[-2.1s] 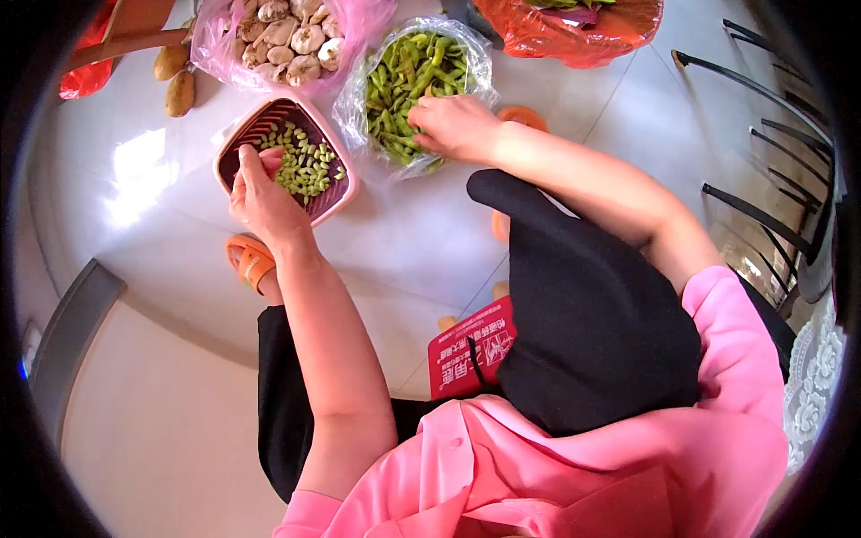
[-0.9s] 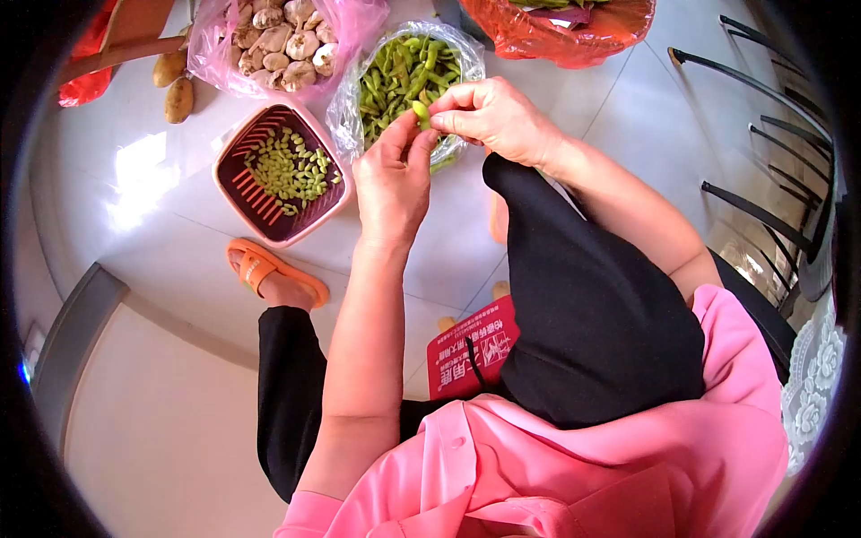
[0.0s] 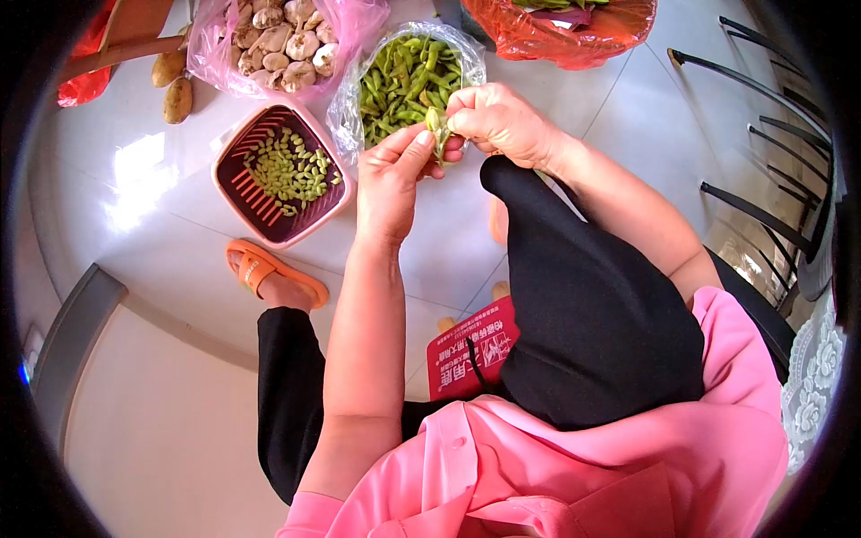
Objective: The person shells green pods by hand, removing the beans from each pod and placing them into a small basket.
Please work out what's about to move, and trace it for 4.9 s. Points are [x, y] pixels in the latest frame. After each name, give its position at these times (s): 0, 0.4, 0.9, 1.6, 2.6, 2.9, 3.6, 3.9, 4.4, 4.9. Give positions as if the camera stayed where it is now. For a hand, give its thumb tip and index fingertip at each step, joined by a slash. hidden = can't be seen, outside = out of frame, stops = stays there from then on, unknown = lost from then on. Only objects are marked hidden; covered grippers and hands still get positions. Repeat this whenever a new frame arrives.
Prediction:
green bean pod: hidden hidden hidden hidden hidden hidden [430, 52] [426, 97] [424, 114] [426, 125]
left hand: [435, 133]/[447, 125] [431, 125]/[436, 123] [423, 130]/[426, 120] [412, 137]/[429, 126] [424, 137]/[440, 126] [297, 134]/[323, 133] [269, 138]/[293, 128] [402, 126]/[405, 118] [413, 127]/[406, 111] [432, 128]/[427, 121]
right hand: [450, 128]/[458, 132] [434, 137]/[448, 128] [442, 138]/[451, 141] [444, 148]/[463, 141] [444, 149]/[454, 151] outside [421, 61]/[442, 52] [426, 110]/[441, 99] [426, 117]/[421, 119] [435, 126]/[430, 128]

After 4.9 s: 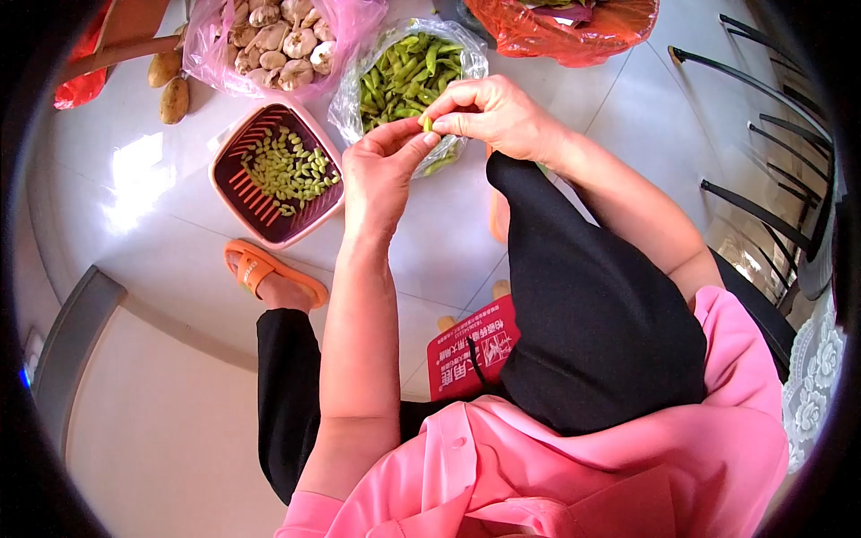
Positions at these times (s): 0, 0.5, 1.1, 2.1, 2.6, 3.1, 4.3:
green bean pod: hidden hidden hidden hidden hidden [431, 57] [426, 119]
left hand: [433, 127]/[427, 119] [434, 143]/[422, 135] [409, 131]/[416, 125] [420, 122]/[431, 121] [280, 142]/[294, 143] [338, 120]/[348, 115] [437, 142]/[418, 115]
right hand: [435, 125]/[430, 126] [445, 131]/[445, 135] [444, 112]/[440, 126] [434, 133]/[433, 140] outside [424, 66]/[432, 78] [432, 124]/[433, 130]

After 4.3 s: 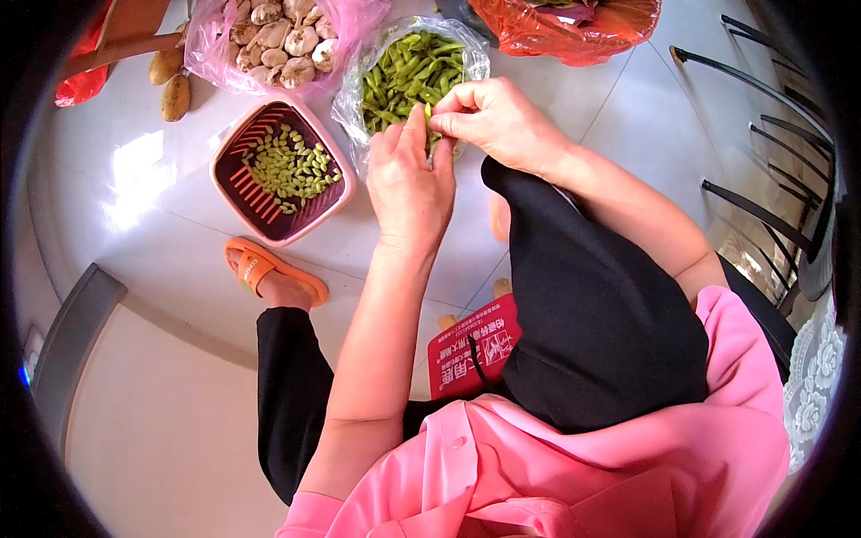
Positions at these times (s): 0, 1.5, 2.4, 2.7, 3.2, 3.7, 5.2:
green bean pod: hidden hidden hidden hidden [394, 103] [416, 116] [447, 116]
left hand: [439, 140]/[420, 112] [415, 121]/[420, 116] [322, 117]/[338, 105] [260, 145]/[273, 135] [406, 113]/[407, 106] [424, 129]/[411, 101] [435, 128]/[422, 91]
right hand: [435, 121]/[436, 128] [440, 140]/[449, 144] outside [443, 87]/[441, 79] [425, 79]/[427, 96] [433, 119]/[429, 119] [454, 125]/[455, 135]

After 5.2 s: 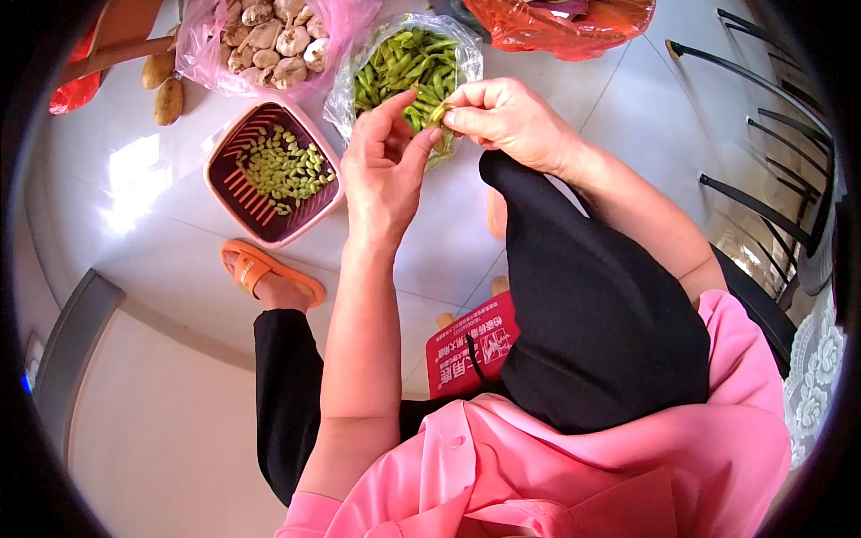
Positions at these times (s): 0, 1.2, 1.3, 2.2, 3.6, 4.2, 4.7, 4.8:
green bean pod: [439, 114] [445, 117] [471, 72] hidden hidden hidden hidden hidden
green bean pod: hidden hidden hidden hidden [422, 121] [411, 107] [406, 116] [407, 118]
left hand: [426, 127]/[412, 89] [422, 133]/[429, 119] [384, 130]/[392, 118] [377, 149]/[397, 144] [427, 133]/[412, 116] [405, 119]/[408, 107] [418, 119]/[412, 116] [420, 120]/[414, 117]
right hand: [446, 123]/[447, 133] [445, 112]/[448, 118] [468, 77]/[471, 71] [386, 115]/[394, 105] [433, 124]/[439, 129] [419, 122]/[425, 122] [433, 123]/[438, 126] [434, 124]/[441, 124]

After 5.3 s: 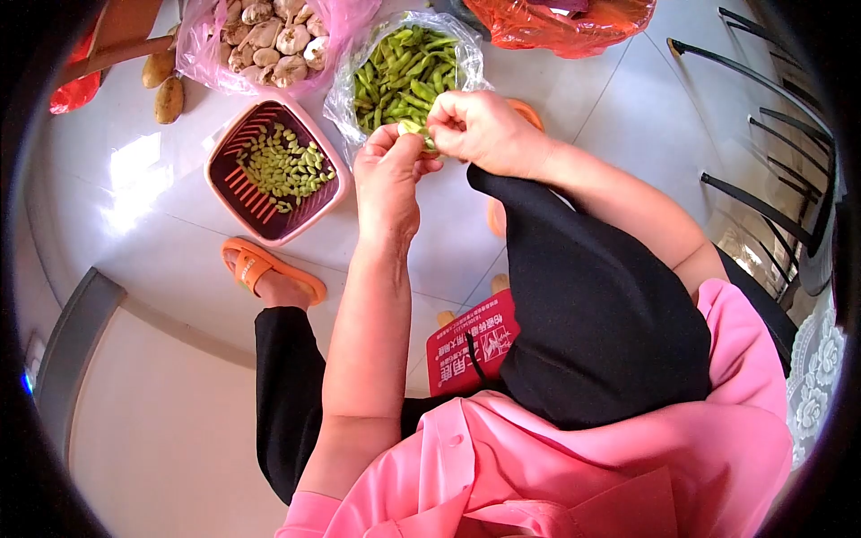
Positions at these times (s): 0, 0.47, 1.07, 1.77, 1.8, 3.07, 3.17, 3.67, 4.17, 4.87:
green bean pod: [416, 132] [419, 136] [433, 131] [448, 84] [455, 55] hidden hidden hidden hidden hidden
left hand: [416, 131]/[420, 125] [415, 134]/[418, 123] [419, 134]/[437, 119] [397, 121]/[411, 107] [370, 121]/[386, 108] [425, 127]/[400, 99] [428, 131]/[405, 103] [431, 130]/[430, 105] [428, 128]/[431, 116] [398, 128]/[407, 127]
right hand: [431, 131]/[436, 134] [441, 137]/[444, 129] [441, 140]/[443, 125] [464, 86]/[461, 91] [485, 66]/[480, 63] [421, 120]/[416, 120] [424, 121]/[421, 121] [434, 118]/[439, 122] [426, 117]/[429, 131] [430, 138]/[427, 131]

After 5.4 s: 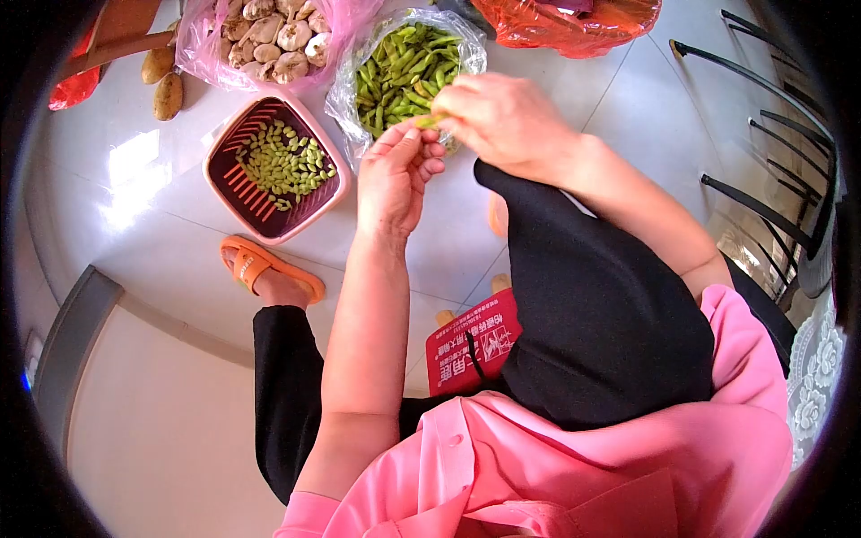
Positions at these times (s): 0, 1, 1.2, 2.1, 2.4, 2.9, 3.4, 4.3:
green bean pod: hidden hidden hidden [438, 78] [422, 85] [418, 111] [425, 109] [412, 118]
left hand: [413, 131]/[429, 123] [344, 131]/[383, 125] [349, 129]/[382, 125] [409, 114]/[415, 126] [439, 128]/[419, 109] [423, 131]/[405, 103] [430, 129]/[414, 101] [416, 119]/[415, 110]
right hand: [444, 125]/[453, 111] [415, 83]/[425, 78] [405, 125]/[403, 103] [442, 77]/[455, 76] [434, 86]/[447, 83] [430, 113]/[430, 117] [433, 117]/[439, 115] [432, 121]/[437, 127]

